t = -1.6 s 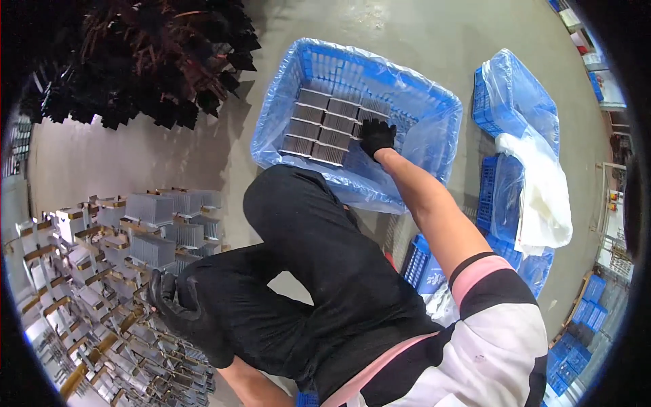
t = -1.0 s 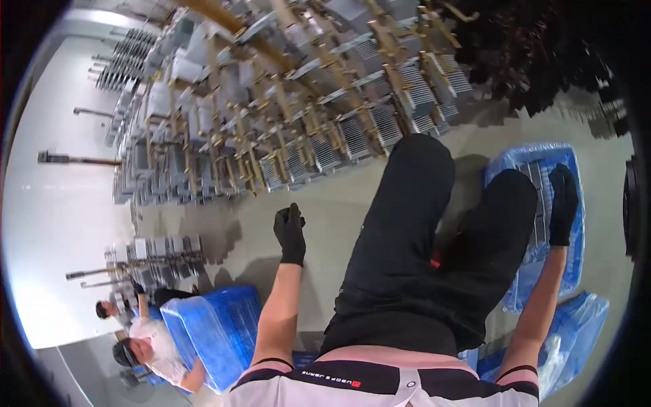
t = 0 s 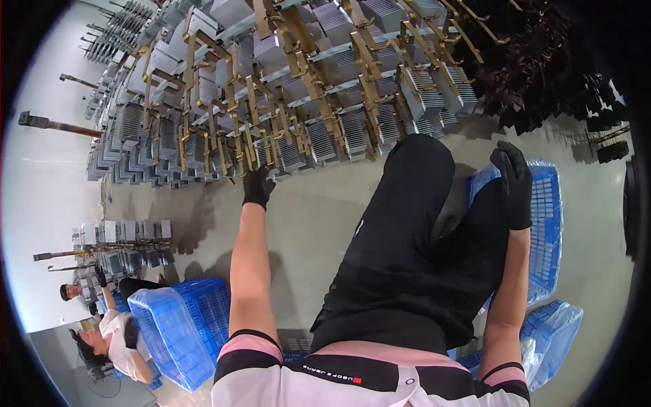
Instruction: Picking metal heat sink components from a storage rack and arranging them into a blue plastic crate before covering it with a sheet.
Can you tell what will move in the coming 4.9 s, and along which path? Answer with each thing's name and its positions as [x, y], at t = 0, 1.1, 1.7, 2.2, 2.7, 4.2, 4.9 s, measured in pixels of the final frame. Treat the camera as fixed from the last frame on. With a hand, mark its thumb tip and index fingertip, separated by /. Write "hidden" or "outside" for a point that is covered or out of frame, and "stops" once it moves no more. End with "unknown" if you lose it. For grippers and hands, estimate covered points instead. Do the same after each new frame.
silver finned heat sink: [261, 158] [448, 177] [556, 226] [504, 237] [510, 241] stops
left hand: [262, 167]/[260, 165] [385, 197]/[371, 177] [444, 165]/[442, 140] [445, 165]/[443, 141] [448, 164]/[443, 139] [443, 163]/[442, 145] [305, 174]/[299, 180]
right hand: [503, 159]/[498, 146] [463, 230]/[461, 185] [540, 229]/[546, 229] [485, 239]/[494, 231] [470, 248]/[471, 241] [451, 264]/[446, 265] [536, 190]/[533, 176]

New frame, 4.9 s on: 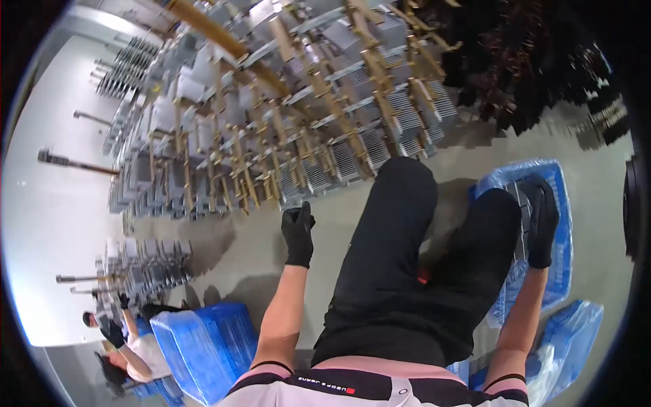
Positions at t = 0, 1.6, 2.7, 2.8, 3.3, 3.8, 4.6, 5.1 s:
silver finned heat sink: [292, 186] [306, 222] [495, 249] [492, 246] [495, 246] hidden hidden hidden
left hand: [308, 204]/[304, 210] [306, 240]/[303, 241] [419, 183]/[410, 163] [417, 182]/[409, 161] [418, 176]/[410, 159] [304, 209]/[306, 200] [319, 181]/[314, 177] [323, 187]/[318, 176]
right hand: [533, 195]/[528, 180] [469, 221]/[472, 196] [494, 261]/[501, 251] [489, 256]/[496, 248] [493, 249]/[500, 242] [524, 208]/[528, 197] [480, 204]/[482, 188] [481, 204]/[483, 187]

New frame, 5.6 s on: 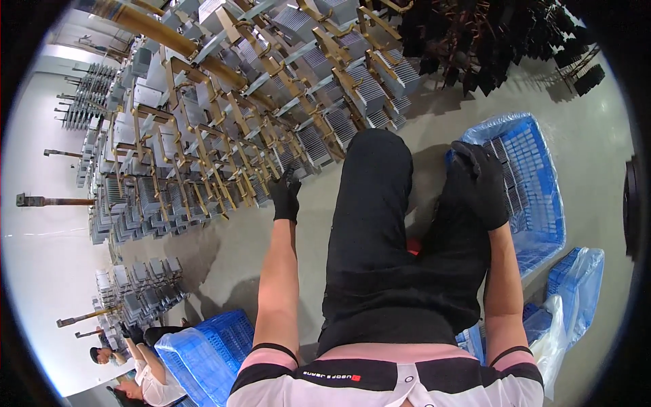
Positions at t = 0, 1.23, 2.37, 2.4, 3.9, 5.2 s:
silver finned heat sink: [289, 165] [545, 180] [523, 217] [522, 216] hidden hidden
silver finned heat sink: hidden hidden hidden hidden [295, 166] [311, 177]
left hand: [295, 176]/[289, 165] [419, 150]/[414, 123] [389, 145]/[375, 121] [387, 145]/[372, 122] [310, 180]/[305, 185] [315, 198]/[297, 199]
right hand: [458, 162]/[458, 145] [533, 187]/[552, 179] [522, 221]/[525, 217] [521, 220]/[524, 216] [433, 149]/[430, 133] [440, 165]/[439, 142]

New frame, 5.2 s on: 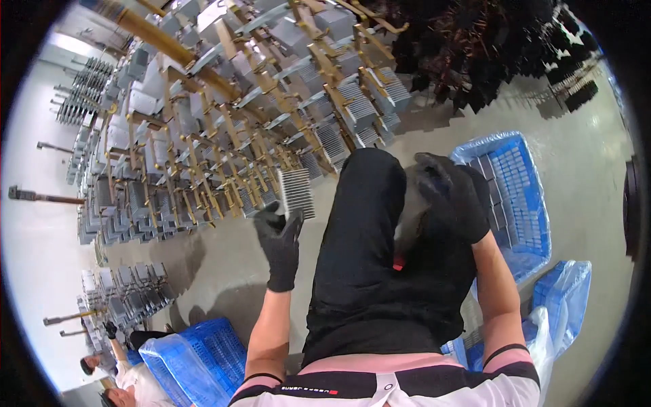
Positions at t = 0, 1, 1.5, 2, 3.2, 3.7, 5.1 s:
silver finned heat sink: [296, 193] [495, 236] [496, 233] [502, 217] hidden hidden [508, 233]
silver finned heat sink: hidden hidden hidden hidden [327, 104] [356, 107] [523, 162]
left hand: [299, 214]/[282, 215] [387, 177]/[378, 151] [381, 174]/[373, 150] [343, 165]/[329, 156] [344, 115]/[320, 113] [345, 117]/[347, 110] [445, 166]/[438, 125]
right hand: [421, 184]/[421, 162] [494, 245]/[503, 236] [495, 241]/[501, 234] [502, 220]/[507, 210] [409, 149]/[408, 136] [413, 154]/[411, 142] [515, 176]/[532, 172]

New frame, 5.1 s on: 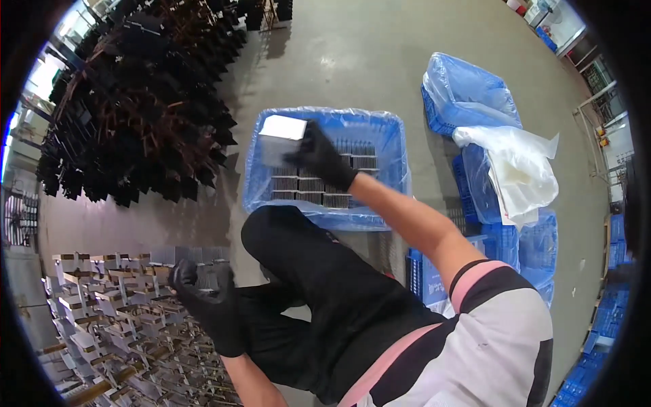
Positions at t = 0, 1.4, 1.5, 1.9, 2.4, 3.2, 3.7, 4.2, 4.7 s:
silver finned heat sink: [282, 140] [357, 179] [355, 177] hidden hidden hidden [369, 178] stops
silver finned heat sink: [169, 255] [169, 255] [169, 255] [169, 255] [168, 257] [244, 160] [367, 194] hidden hidden
left hand: [228, 268]/[192, 261] [206, 285]/[189, 283] [194, 301]/[182, 301] [209, 312]/[206, 314] [177, 259]/[176, 264] [209, 304]/[202, 302] [218, 297]/[211, 298] [225, 298]/[210, 295] [218, 391]/[210, 394]
right hand: [289, 160]/[296, 132] [362, 176]/[360, 170] [356, 168]/[353, 161] [227, 228]/[215, 209] [191, 268]/[168, 246] [260, 166]/[251, 136] [375, 195]/[370, 186] [362, 182]/[366, 173] [190, 270]/[178, 261]

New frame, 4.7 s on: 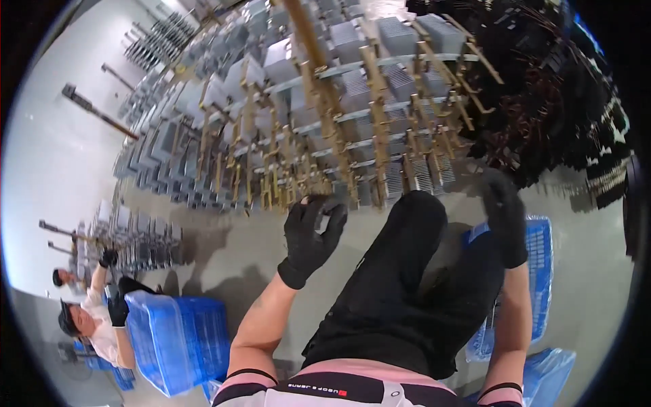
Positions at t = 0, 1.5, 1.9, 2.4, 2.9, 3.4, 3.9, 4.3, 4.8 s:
silver finned heat sink: hidden [309, 207] [300, 248] [418, 204] [503, 302] [475, 313] [472, 313] [472, 313] [483, 321]
left hand: [340, 213]/[336, 205] [310, 214]/[298, 217] [297, 260]/[296, 259] [367, 262]/[352, 232] [390, 222]/[384, 199] [390, 219]/[386, 197] [388, 219]/[384, 196] [390, 219]/[385, 198] [441, 220]/[442, 206]
right hand: [485, 193]/[488, 179] [304, 252]/[308, 241] [294, 261]/[309, 241] [419, 249]/[463, 207] [499, 310]/[511, 303] [469, 322]/[483, 305] [475, 313]/[482, 305] [469, 317]/[476, 309] [471, 342]/[482, 337]

